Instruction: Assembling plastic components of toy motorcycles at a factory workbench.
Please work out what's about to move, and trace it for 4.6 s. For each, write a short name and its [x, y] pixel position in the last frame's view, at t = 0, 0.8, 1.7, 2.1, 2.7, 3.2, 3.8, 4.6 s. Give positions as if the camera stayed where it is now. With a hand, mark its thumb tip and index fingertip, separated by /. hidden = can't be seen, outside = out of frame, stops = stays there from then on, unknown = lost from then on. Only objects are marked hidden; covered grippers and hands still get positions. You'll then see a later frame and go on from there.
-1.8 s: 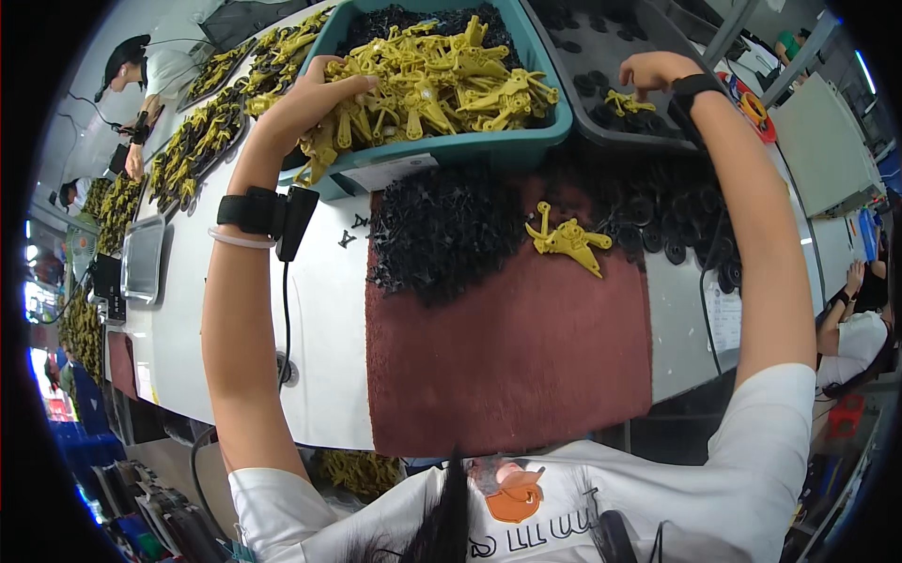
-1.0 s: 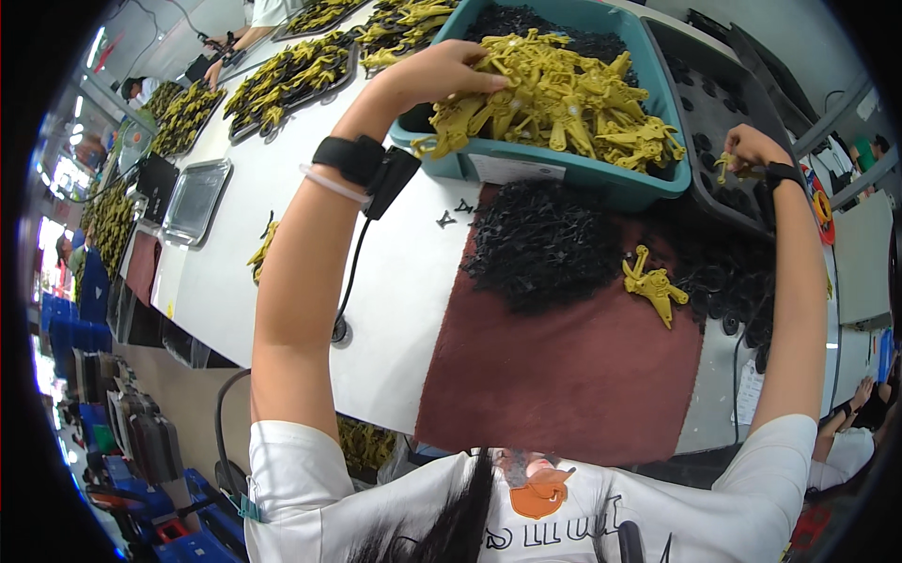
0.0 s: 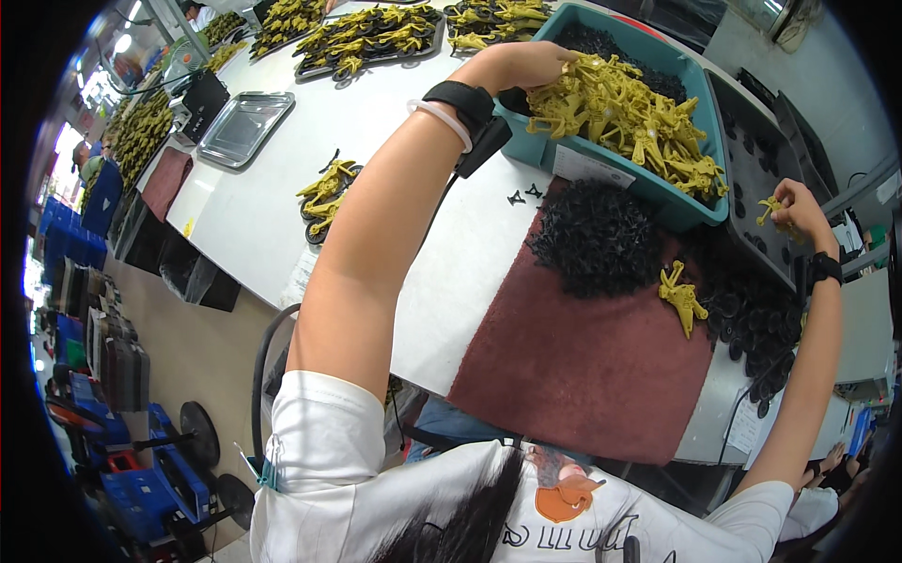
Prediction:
shiny metal tray: [244, 128] [244, 128] [279, 179] [307, 219] [316, 242] [316, 259] stops
yellow toy motorcycle: hidden [362, 256] [390, 268] [463, 314] [406, 218] [370, 264] [372, 251] [357, 256]
yellow toy motorcycle: [323, 213] [323, 213] [323, 213] [428, 255] [469, 270] [469, 270] [477, 271] [359, 215]
yellow plastic motorcycle frame: [774, 210] [796, 206] hidden hidden hidden hidden hidden hidden
left hand: [547, 78]/[575, 62] [373, 13]/[368, 14] [316, 235]/[321, 212] [376, 285]/[378, 255] [375, 329]/[380, 303] [351, 287]/[356, 253] [372, 279]/[347, 252] [332, 277]/[334, 251]
right hand: [777, 217]/[780, 200] [799, 220]/[802, 207] [394, 270]/[382, 236] [477, 308]/[459, 284] [417, 221]/[401, 182] [445, 245]/[435, 216] [507, 276]/[478, 261] [396, 216]/[371, 190]

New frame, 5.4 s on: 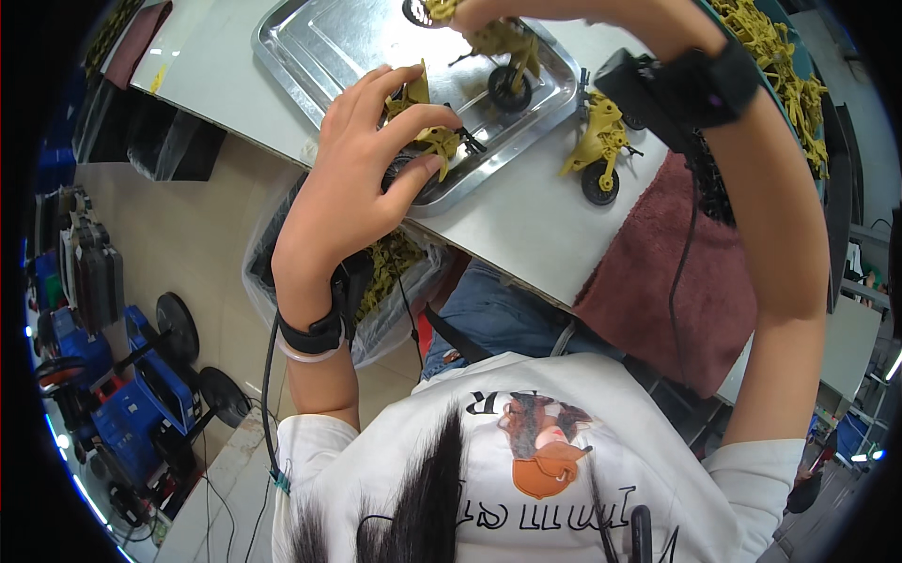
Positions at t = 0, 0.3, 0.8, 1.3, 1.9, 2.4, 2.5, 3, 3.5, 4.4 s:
shiny metal tray: [416, 82] [416, 82] [416, 82] [416, 82] [416, 82] [413, 68] [416, 66] [445, 120] [500, 123] [489, 118]
yellow toy motorcycle: [419, 127] [416, 134] [434, 124] [587, 62] stops
yellow toy motorcycle: [493, 37] [479, 70] [487, 62] stops
yellow toy motorcycle: [602, 135] [602, 135] [604, 148] [637, 103] [531, 21] outside stops
yellow plastic motorcycle frame: hidden hidden hidden hidden [598, 16] [665, 43] [705, 72] [789, 235] [784, 301] [694, 315]
left hand: [429, 161]/[440, 123] [431, 172]/[428, 108] [456, 160]/[430, 85] [491, 163]/[501, 92] [493, 164]/[494, 98] [321, 151]/[339, 113] [332, 156]/[348, 123] [533, 194]/[535, 160] [537, 251]/[572, 187] [830, 103]/[811, 66]
right hand: [464, 18]/[503, 15] [490, 62]/[515, 51] [644, 145]/[591, 91] [661, 103]/[653, 79] [574, 24]/[586, 47] [643, 54]/[647, 56] [676, 77]/[683, 79] [763, 237]/[763, 220] [777, 301]/[778, 263] [683, 331]/[694, 305]

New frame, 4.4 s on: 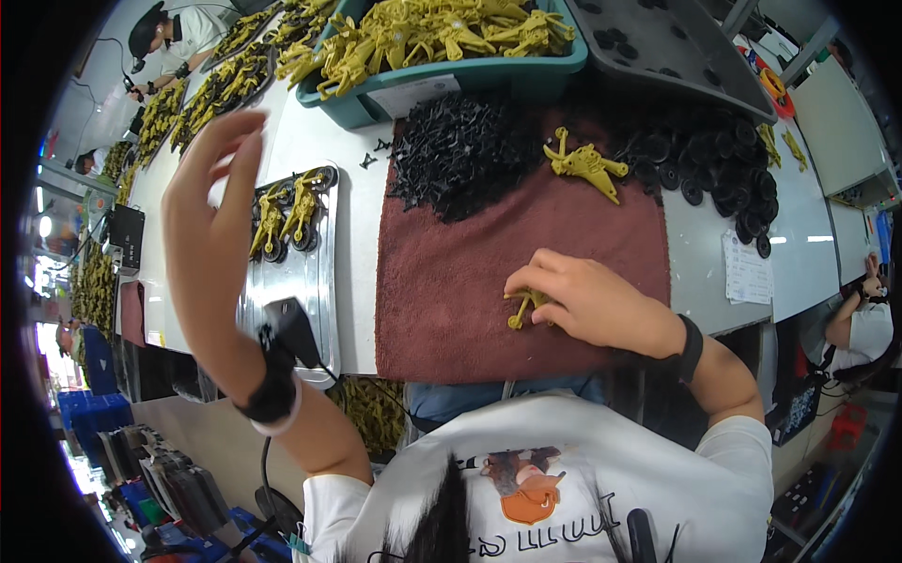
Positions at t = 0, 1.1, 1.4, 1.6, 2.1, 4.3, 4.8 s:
yellow plastic motorcycle frame: [533, 300] [604, 45] hidden hidden hidden hidden hidden
left hand: [254, 136]/[259, 118] [393, 32]/[363, 16] [386, 32]/[370, 20] [387, 31]/[373, 20] [141, 335]/[116, 299] [422, 427]/[426, 427] [443, 381]/[451, 399]
right hand: [536, 320]/[520, 293] [620, 70]/[613, 28] [474, 18]/[470, 4] [498, 44]/[484, 27] [614, 336]/[590, 287] [625, 280]/[613, 250] [435, 459]/[419, 443]

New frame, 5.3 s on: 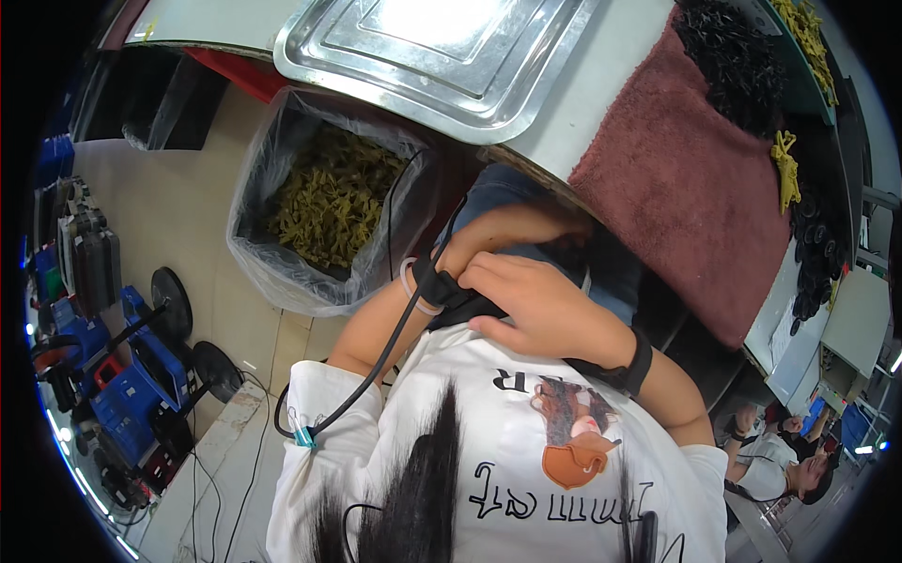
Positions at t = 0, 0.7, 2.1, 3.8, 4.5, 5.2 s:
yellow plastic motorcycle frame: [784, 169] [784, 169] [784, 169] hidden hidden [770, 184]
yellow plastic motorcycle frame: hidden hidden hidden [750, 326] [753, 210] [691, 168]
left hand: [598, 233]/[592, 251] [464, 83]/[491, 68] [489, 155]/[489, 141] [721, 298]/[772, 284] [740, 259]/[702, 233] [646, 179]/[683, 149]
right hand: [479, 322]/[472, 287] [487, 302]/[446, 265] [500, 290]/[492, 236] [780, 257]/[764, 189] [739, 261]/[760, 242] [757, 215]/[758, 206]

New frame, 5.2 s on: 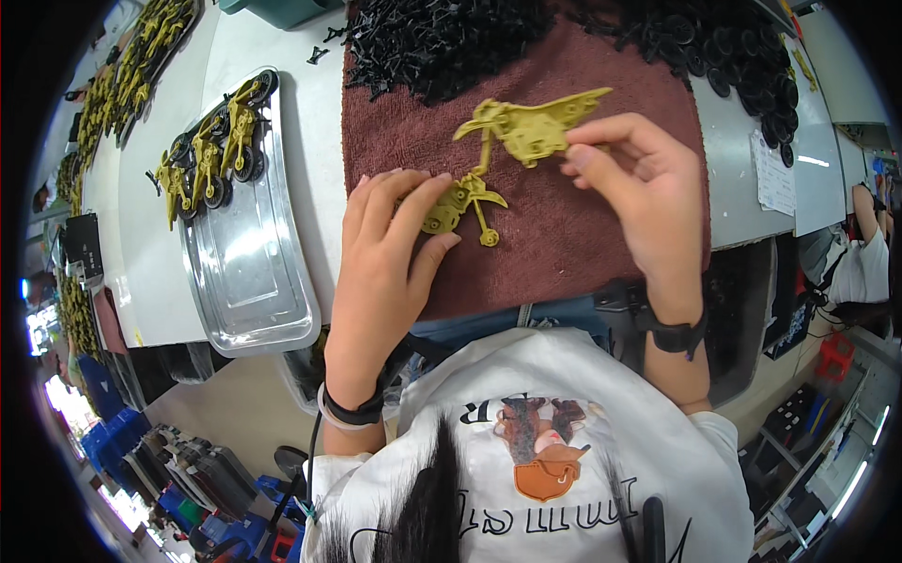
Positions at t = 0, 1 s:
yellow plastic motorcycle frame: [531, 129] [445, 156]
yellow plastic motorcycle frame: [448, 207] [450, 229]
right hand: [574, 154]/[570, 140] [609, 289]/[592, 257]

